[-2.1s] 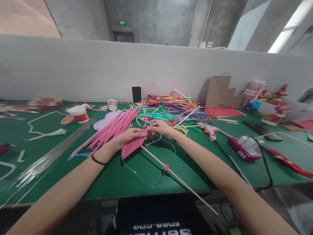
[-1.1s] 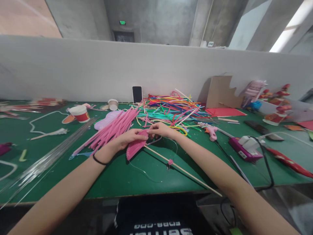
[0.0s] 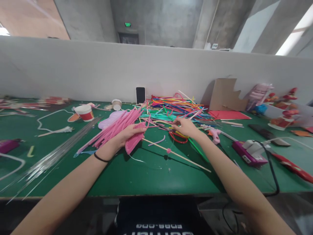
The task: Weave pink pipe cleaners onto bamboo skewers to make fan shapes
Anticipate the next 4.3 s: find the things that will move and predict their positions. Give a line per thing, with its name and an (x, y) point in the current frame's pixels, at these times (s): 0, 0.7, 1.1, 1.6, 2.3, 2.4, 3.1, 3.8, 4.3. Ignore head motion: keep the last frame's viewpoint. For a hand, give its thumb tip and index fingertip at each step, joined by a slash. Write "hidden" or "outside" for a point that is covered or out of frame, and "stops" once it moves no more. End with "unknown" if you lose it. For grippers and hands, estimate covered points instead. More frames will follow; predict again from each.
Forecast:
pink woven fan on bamboo skewer: (135, 139) (124, 132) (119, 122) (131, 121) (144, 130) (147, 133) (149, 132) (147, 126) (146, 126)
red and yellow handled scissors: (179, 135) (180, 129) (184, 119) (169, 128) (172, 126) (173, 126) (176, 121) (169, 127) (168, 129)
left hand: (148, 130)/(146, 129) (133, 116)/(133, 117) (119, 109)/(120, 110) (133, 119)/(131, 113) (132, 113)/(141, 119) (134, 113)/(142, 118) (141, 121)/(140, 119) (137, 117)/(135, 116) (137, 118)/(135, 116)
right hand: (171, 126)/(172, 126) (174, 130)/(177, 132) (176, 117)/(179, 119) (159, 127)/(161, 127) (160, 127)/(168, 126) (161, 127)/(169, 125) (169, 119)/(176, 122) (162, 131)/(168, 126) (162, 131)/(167, 125)

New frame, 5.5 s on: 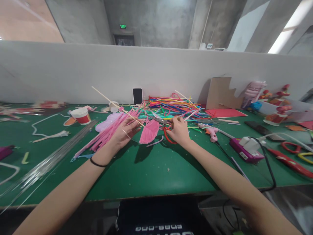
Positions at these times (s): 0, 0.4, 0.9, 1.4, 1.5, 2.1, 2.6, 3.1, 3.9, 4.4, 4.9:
pink woven fan on bamboo skewer: (149, 132) (149, 131) (148, 134) (148, 138) (148, 139) (149, 141) (149, 141) (151, 144) (151, 145) stops
red and yellow handled scissors: (167, 127) (167, 128) (170, 133) (177, 134) stops
left hand: (139, 122)/(137, 121) (138, 122)/(136, 121) (140, 123)/(138, 120) (141, 125)/(141, 123) (142, 126)/(141, 123) (142, 127)/(142, 123) (143, 127)/(143, 123) (151, 139)/(149, 140) (151, 139)/(148, 142) (154, 139)/(150, 142) (155, 140)/(151, 142)
right hand: (165, 128)/(169, 123) (165, 128)/(169, 124) (166, 131)/(166, 130) (162, 124)/(161, 126) (162, 124)/(161, 126) (160, 127)/(161, 129) (160, 126)/(161, 130) (158, 126)/(159, 130) (152, 135)/(153, 136) (153, 134)/(153, 136) (159, 125)/(156, 131)

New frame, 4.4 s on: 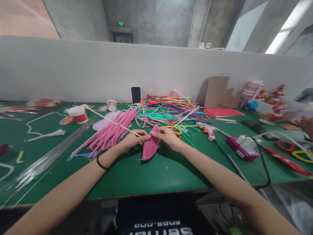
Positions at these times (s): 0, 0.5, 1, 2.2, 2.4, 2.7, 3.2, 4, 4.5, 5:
pink woven fan on bamboo skewer: (151, 144) (151, 145) (150, 144) (148, 135) (148, 137) (148, 137) (154, 130) (169, 114) (170, 113) (174, 113)
left hand: (152, 138)/(148, 141) (153, 139)/(149, 141) (152, 137)/(147, 140) (150, 134)/(150, 139) (151, 135)/(151, 139) (150, 137)/(152, 140) (150, 132)/(149, 137) (124, 129)/(119, 129) (120, 125)/(119, 126) (123, 121)/(124, 119)
right hand: (151, 133)/(151, 135) (157, 123)/(154, 129) (156, 125)/(158, 130) (153, 128)/(153, 137) (149, 134)/(150, 140) (148, 136)/(150, 141) (157, 125)/(156, 131) (170, 115)/(171, 120) (172, 114)/(172, 119) (177, 112)/(174, 116)

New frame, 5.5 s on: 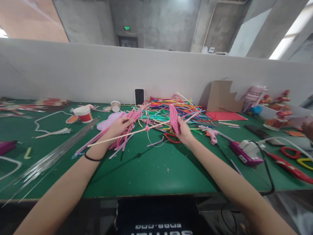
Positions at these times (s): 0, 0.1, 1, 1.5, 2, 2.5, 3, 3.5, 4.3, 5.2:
pink woven fan on bamboo skewer: (174, 120) (173, 120) (151, 130) (151, 132) (152, 139) (153, 142) (153, 142) (153, 142) (155, 152) (154, 159)
single pink pipe cleaner: (128, 132) (127, 133) (127, 139) (126, 142) (132, 144) (156, 135) (161, 131) (159, 132) (160, 138) (158, 134)
left hand: (136, 121)/(134, 125) (138, 123)/(138, 125) (143, 128)/(144, 128) (142, 132)/(143, 132) (137, 131)/(140, 125) (145, 139)/(144, 139) (142, 138)/(140, 140) (146, 131)/(145, 132) (150, 134)/(150, 131) (152, 134)/(148, 140)
right hand: (177, 116)/(172, 121) (177, 116)/(172, 120) (156, 137)/(157, 133) (160, 135)/(161, 122) (161, 128)/(159, 131) (169, 120)/(166, 126) (179, 115)/(175, 121) (173, 117)/(168, 123) (161, 128)/(159, 124) (155, 133)/(157, 138)

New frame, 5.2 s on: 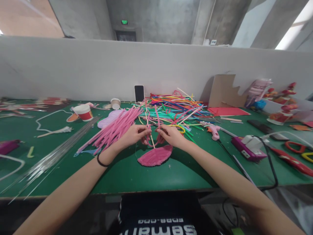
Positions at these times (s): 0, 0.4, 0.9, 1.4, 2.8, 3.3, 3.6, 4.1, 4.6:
pink woven fan on bamboo skewer: (156, 156) (151, 143) (154, 149) (154, 151) (154, 152) (151, 155) (151, 155) (150, 154) (147, 149)
left hand: (153, 130)/(149, 137) (148, 123)/(146, 125) (150, 128)/(149, 131) (152, 131)/(150, 135) (153, 135)/(151, 141) (138, 149)/(140, 148) (133, 154)/(140, 150) (144, 141)/(143, 140) (148, 131)/(148, 133)
right hand: (156, 130)/(158, 135) (159, 128)/(157, 129) (159, 131)/(155, 129) (158, 130)/(156, 130) (157, 133)/(156, 136) (155, 136)/(155, 139) (155, 136)/(155, 140) (155, 141)/(152, 137) (155, 139)/(152, 136)

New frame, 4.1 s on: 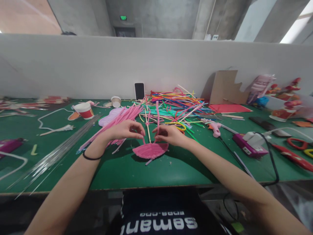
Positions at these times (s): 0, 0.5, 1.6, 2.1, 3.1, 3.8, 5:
left hand: (144, 138)/(144, 137) (149, 128)/(149, 130) (142, 144)/(144, 144) (141, 144)/(143, 145) (154, 133)/(155, 126) (155, 136)/(155, 128) (156, 141)/(155, 139)
right hand: (155, 138)/(152, 135) (156, 136)/(152, 134) (153, 138)/(152, 133) (154, 138)/(152, 134) (154, 135)/(153, 127) (154, 133)/(152, 134) (156, 134)/(154, 136)

